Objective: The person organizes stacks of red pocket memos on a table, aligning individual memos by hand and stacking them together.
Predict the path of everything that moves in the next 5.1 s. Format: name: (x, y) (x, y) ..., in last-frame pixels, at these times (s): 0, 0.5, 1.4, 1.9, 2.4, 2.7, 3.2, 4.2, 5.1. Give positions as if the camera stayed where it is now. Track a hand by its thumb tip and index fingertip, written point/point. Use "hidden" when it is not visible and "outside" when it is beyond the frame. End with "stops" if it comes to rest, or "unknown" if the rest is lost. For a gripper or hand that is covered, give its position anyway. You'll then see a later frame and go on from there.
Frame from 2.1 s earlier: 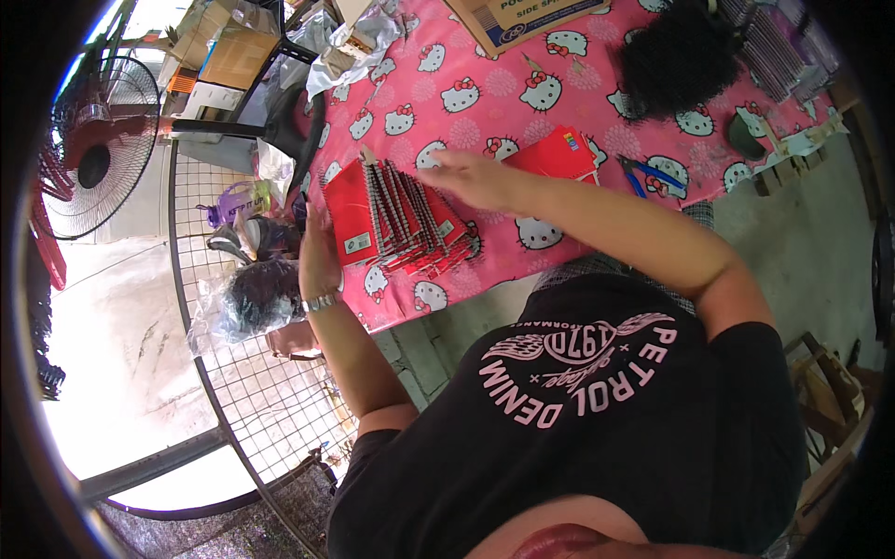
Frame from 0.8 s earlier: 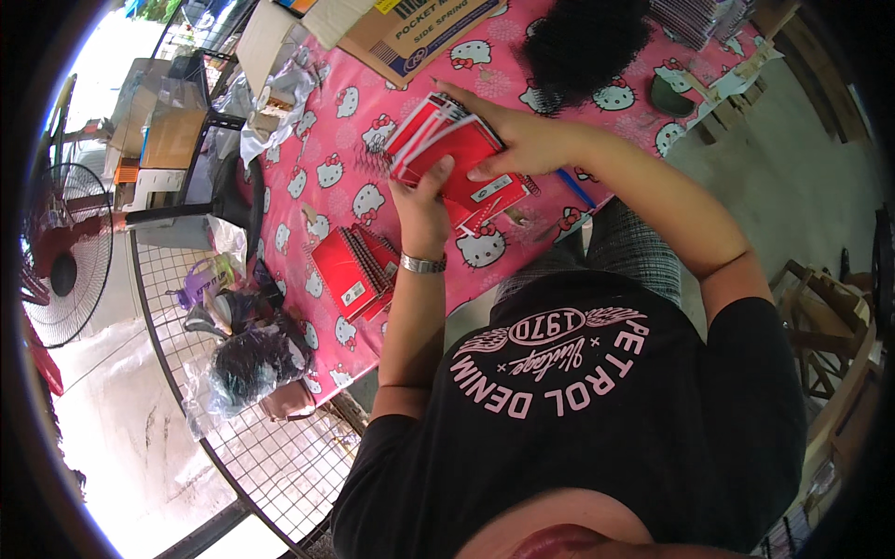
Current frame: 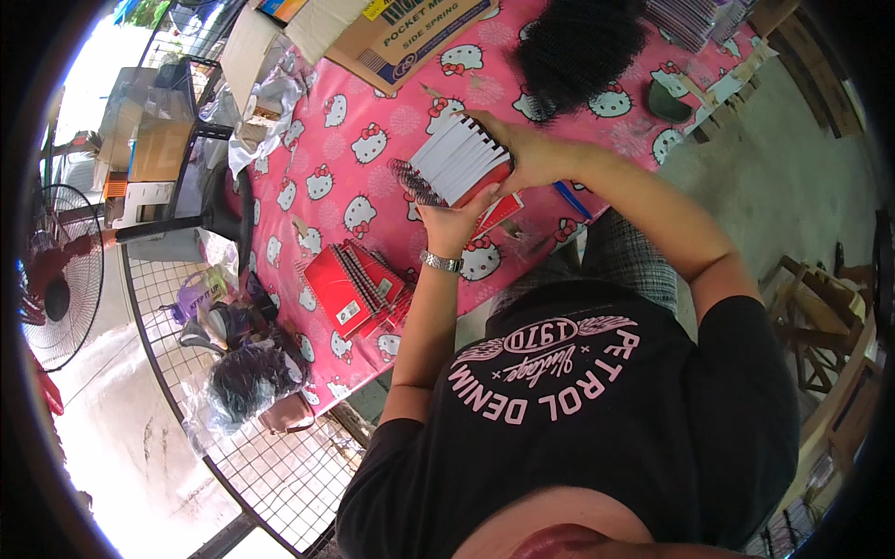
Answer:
bunch of red spiral memos: (456, 161) (363, 157) (360, 162) (347, 194) stops
bunch of red spiral memos: (345, 286) (345, 286) (345, 286) (336, 290) (331, 300) (331, 301) (419, 156) (323, 174) (334, 166)
left hand: (497, 192)/(442, 153) (340, 129)/(357, 134) (348, 145)/(358, 146) (313, 292)/(329, 281) (321, 304)/(332, 296) (319, 301)/(333, 294) (430, 168)/(389, 143) (292, 165)/(323, 151) (317, 149)/(332, 147)
right hand: (495, 203)/(458, 113) (352, 141)/(362, 147) (352, 165)/(375, 155) (354, 282)/(372, 258) (352, 316)/(359, 264) (343, 318)/(352, 266) (464, 202)/(435, 98) (348, 180)/(347, 132) (317, 143)/(339, 145)

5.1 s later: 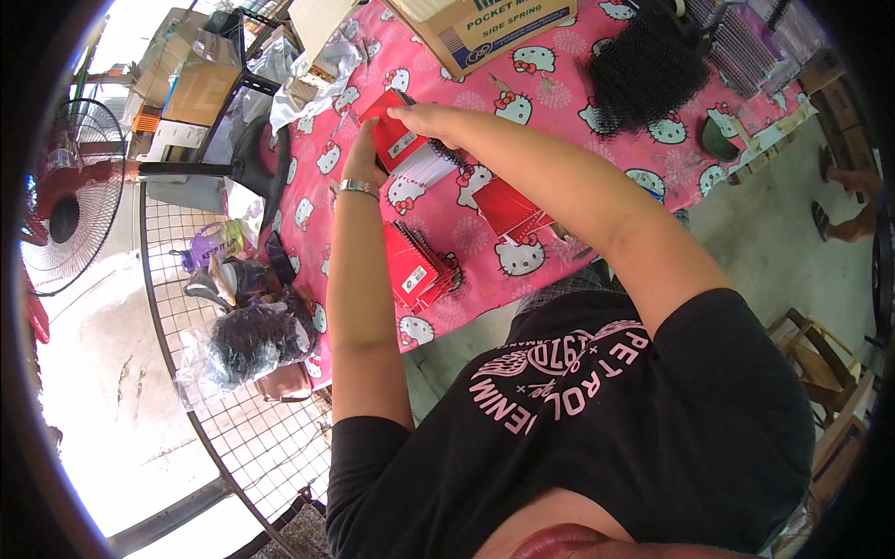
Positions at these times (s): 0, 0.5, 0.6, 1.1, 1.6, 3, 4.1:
bunch of red spiral memos: (417, 267) (415, 261) (412, 264) (429, 255) (550, 160) (369, 112) (366, 117)
left hand: (377, 115)/(391, 116) (381, 252)/(383, 246) (381, 258)/(391, 257) (407, 261)/(388, 236) (544, 199)/(466, 147) (323, 93)/(356, 99) (309, 126)/(323, 130)
right hand: (381, 108)/(398, 116) (413, 240)/(427, 226) (411, 257)/(429, 248) (427, 282)/(438, 209) (549, 211)/(546, 104) (352, 125)/(396, 93) (485, 64)/(499, 61)

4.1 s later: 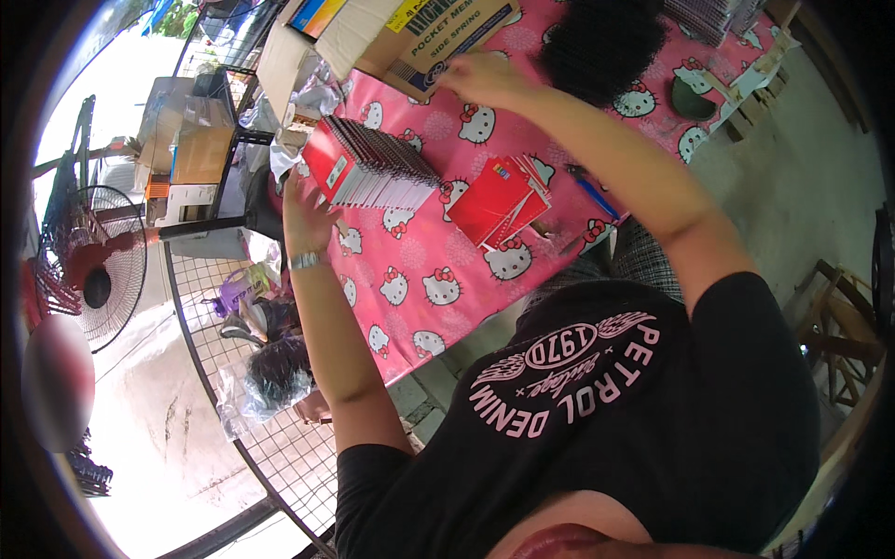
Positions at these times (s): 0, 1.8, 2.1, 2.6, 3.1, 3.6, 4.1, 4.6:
single red pocket memo: (491, 200) (499, 191) (501, 193) (518, 191) (508, 200) (506, 199) (505, 195) (500, 189)
dark green curved pad: (691, 101) (691, 101) (691, 101) (691, 101) (605, 93) (530, 170) (520, 170) (496, 164)
black spiral coil: hidden (526, 178) (526, 182) (532, 179) (533, 196) (527, 193) (514, 188) (503, 183)
left hand: (295, 175)/(312, 173) (499, 191)/(494, 180) (505, 192)/(501, 181) (520, 196)/(515, 178) (515, 200)/(497, 186) (518, 204)/(495, 187) (518, 200)/(495, 184) (496, 195)/(472, 183)
right hand: (437, 83)/(454, 74) (529, 178)/(522, 167) (534, 189)/(525, 176) (531, 173)/(539, 156) (610, 121)/(607, 100) (543, 188)/(511, 179) (537, 186)/(507, 172) (508, 175)/(486, 170)

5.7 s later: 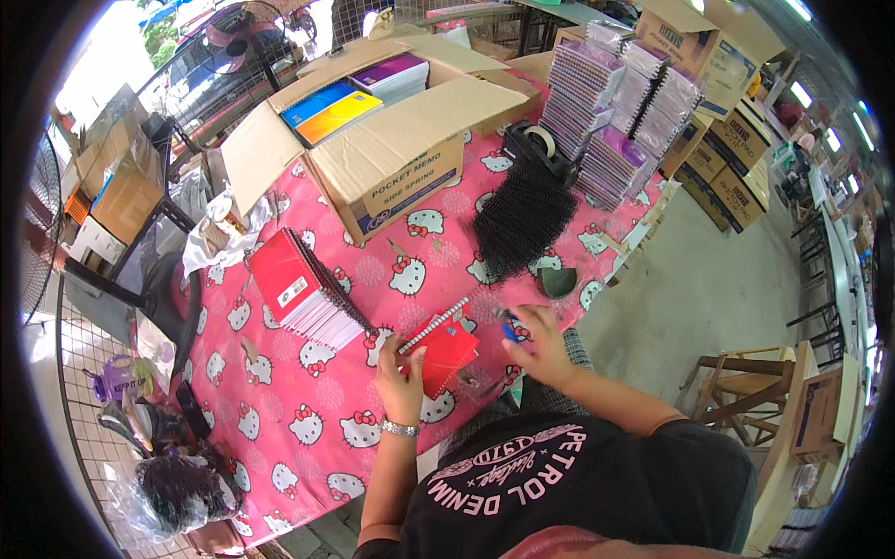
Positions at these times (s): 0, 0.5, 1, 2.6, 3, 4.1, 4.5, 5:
single red pocket memo: (436, 342) (436, 335) (438, 333) (446, 311) (360, 388) (341, 416) stops
blue-handled cutting pliers: (512, 328) (446, 359) (468, 360) (482, 378) (519, 325) (536, 323) stops
black spiral coil: (432, 327) (437, 321) (439, 312) (448, 295) (338, 389) hidden hidden hidden
left hand: (409, 347)/(402, 340) (408, 349)/(402, 338) (413, 351)/(409, 334) (433, 346)/(428, 331) (343, 415)/(337, 415) (345, 345)/(340, 340) (454, 372)/(447, 353) (423, 377)/(432, 354)
right hand: (503, 347)/(508, 311) (444, 374)/(431, 333) (462, 367)/(448, 338) (482, 361)/(459, 353) (513, 323)/(510, 304) (465, 246)/(464, 237) (478, 226)/(478, 221) (480, 246)/(473, 232)

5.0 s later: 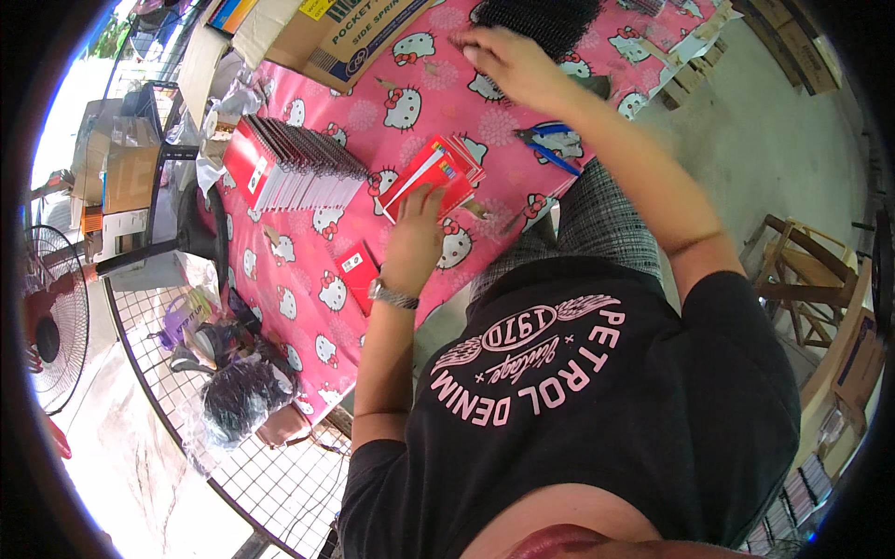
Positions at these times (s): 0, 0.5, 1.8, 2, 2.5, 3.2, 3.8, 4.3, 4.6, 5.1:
single red pocket memo: (424, 182) (423, 174) (431, 166) (431, 170) (430, 184) (429, 184) (427, 177) (419, 153) (423, 153) (376, 231)
dark green curved pad: (594, 87) (594, 87) (594, 87) (594, 87) (482, 125) (447, 156) (472, 88) (610, 65) stops
blue-handled cutting pliers: (545, 143) (545, 143) (545, 143) (545, 143) (545, 143) (545, 143) (545, 143) (533, 154) (438, 206) (499, 167)
black spiral coil: (459, 45) (453, 156) (467, 152) (461, 161) (466, 175) (476, 168) (429, 170) (406, 149) (413, 151) (378, 228)
left hand: (433, 218)/(438, 191) (423, 187)/(415, 168) (460, 176)/(451, 157) (460, 180)/(452, 163) (449, 185)/(427, 174) (451, 184)/(422, 169) (417, 182)/(398, 175) (395, 187)/(388, 179) (402, 193)/(395, 181) (353, 247)/(351, 230)
right hand: (471, 57)/(460, 44) (453, 180)/(440, 142) (462, 166)/(456, 139) (457, 175)/(457, 151) (497, 146)/(476, 124) (462, 164)/(434, 162) (472, 110)/(469, 89) (534, 175)/(538, 136) (460, 232)/(438, 186) (505, 193)/(501, 161)

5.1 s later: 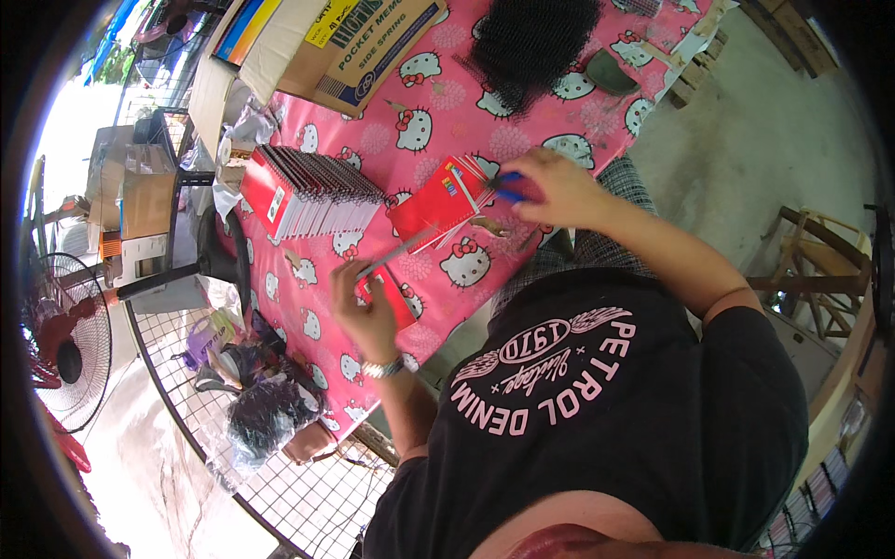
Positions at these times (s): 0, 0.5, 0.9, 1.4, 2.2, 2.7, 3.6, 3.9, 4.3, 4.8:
single red pocket memo: (393, 257) (381, 304) stops
blue-handled cutting pliers: (509, 187) (568, 140) stops
black spiral coil: hidden hidden hidden hidden (465, 110) (465, 158) (471, 177) (471, 175) (476, 181) (487, 202)
left hand: (372, 273)/(369, 256) (444, 233)/(435, 215) (434, 220)/(435, 203) (449, 186)/(430, 188) (450, 190)/(436, 186) (451, 191)/(445, 183) (453, 193)/(448, 182) (456, 192)/(452, 183) (463, 194)/(452, 180) (451, 198)/(449, 190)
right hand: (517, 211)/(511, 179) (472, 86)/(475, 73) (472, 89)/(465, 78) (471, 80)/(476, 71) (466, 129)/(464, 118) (484, 164)/(459, 162) (500, 164)/(467, 171) (507, 167)/(469, 172) (474, 184)/(462, 161) (585, 85)/(601, 72)

